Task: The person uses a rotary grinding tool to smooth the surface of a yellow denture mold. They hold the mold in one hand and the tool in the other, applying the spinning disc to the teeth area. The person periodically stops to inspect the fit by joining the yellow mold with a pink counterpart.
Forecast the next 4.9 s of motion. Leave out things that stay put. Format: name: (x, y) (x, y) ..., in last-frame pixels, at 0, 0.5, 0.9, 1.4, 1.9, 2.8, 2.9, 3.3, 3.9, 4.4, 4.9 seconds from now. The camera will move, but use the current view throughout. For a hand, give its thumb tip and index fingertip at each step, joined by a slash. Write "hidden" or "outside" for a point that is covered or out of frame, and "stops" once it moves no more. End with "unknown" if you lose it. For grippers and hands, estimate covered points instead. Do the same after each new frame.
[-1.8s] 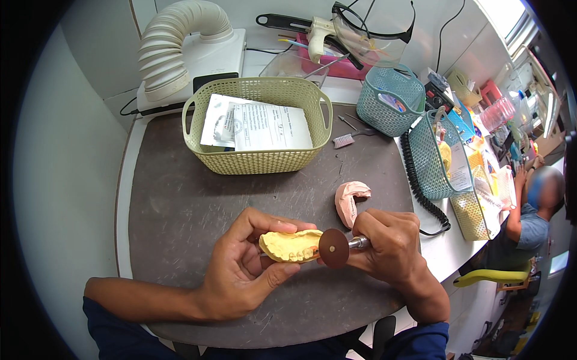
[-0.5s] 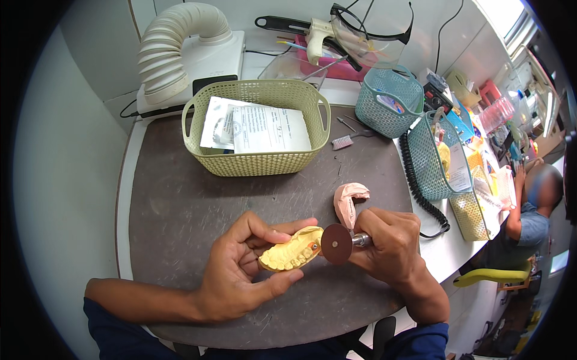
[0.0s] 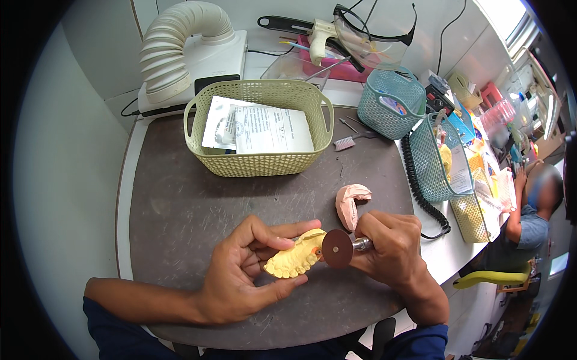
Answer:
yellow denture mold: (296, 256) (295, 258) (296, 260) (296, 260) (295, 261) (297, 233) (297, 233) stops
left hand: (300, 282)/(287, 245) (301, 285)/(288, 248) (301, 287)/(290, 250) (302, 287)/(290, 249) (302, 288)/(293, 250) (294, 242)/(302, 202) (294, 244)/(303, 203) (294, 246)/(304, 208) (294, 247)/(305, 214) stops
right hand: (329, 253)/(365, 239) (328, 254)/(365, 241) (327, 256)/(364, 241) (328, 257)/(367, 243) (328, 259)/(366, 244) (325, 259)/(360, 241) (325, 260)/(361, 241) (324, 263)/(360, 244) stops

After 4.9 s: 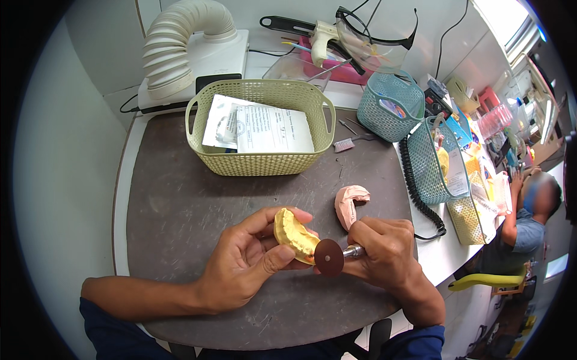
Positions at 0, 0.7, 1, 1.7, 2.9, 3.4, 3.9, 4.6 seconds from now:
left hand: (295, 249)/(304, 215) (295, 253)/(297, 217) (295, 255)/(297, 219) (298, 263)/(293, 225) (299, 270)/(294, 232) stops
right hand: (320, 265)/(358, 245) (323, 259)/(363, 244) (322, 259)/(362, 243) (325, 255)/(362, 240) stops

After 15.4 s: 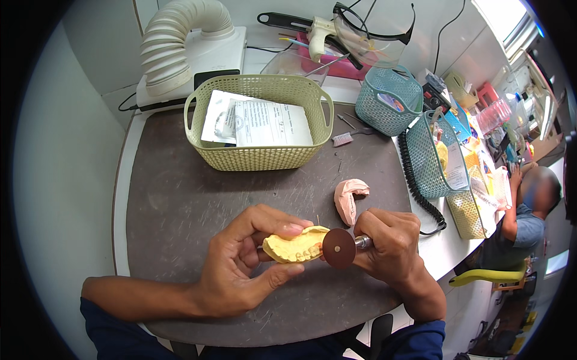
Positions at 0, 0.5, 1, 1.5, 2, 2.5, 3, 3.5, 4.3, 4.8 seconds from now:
yellow denture mold: (296, 246) (293, 222) (294, 224) (288, 218) (281, 211) (298, 231) (299, 237) (300, 237) (296, 232) (295, 228)
pink denture mold: (347, 197) (347, 197) (347, 197) (347, 197) (347, 197) (335, 215) (324, 228) (323, 228) (321, 223) (323, 223)
rotary grinding tool: (366, 242) (394, 211) (392, 167) (373, 157) (382, 164) stops
left hand: (300, 272)/(298, 233) (291, 234)/(291, 210) (287, 226)/(295, 208) (279, 215)/(290, 199) (277, 209)/(284, 182) (301, 241)/(302, 203) (300, 251)/(299, 217) (300, 250)/(297, 215) (294, 240)/(291, 207) (297, 244)/(288, 205)
right hand: (326, 252)/(364, 238) (348, 212)/(385, 212) (385, 173)/(391, 150) (365, 159)/(368, 139) (349, 214)/(363, 169) (327, 261)/(340, 177) (319, 279)/(330, 192) (317, 273)/(325, 191) (327, 256)/(327, 186) (323, 264)/(329, 188)

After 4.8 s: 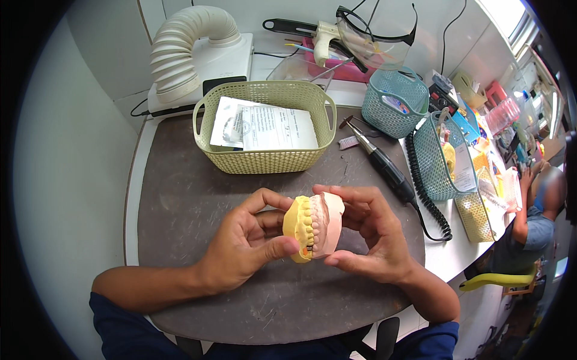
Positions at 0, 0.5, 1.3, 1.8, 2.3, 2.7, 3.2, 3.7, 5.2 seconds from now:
pink denture mold: (326, 224) (325, 222) (325, 212) (324, 219) stops
right hand: (326, 264)/(333, 190) (324, 259)/(332, 189) (328, 248)/(338, 186) (332, 246)/(335, 184) (333, 240)/(333, 189) (330, 244)/(333, 188) stops

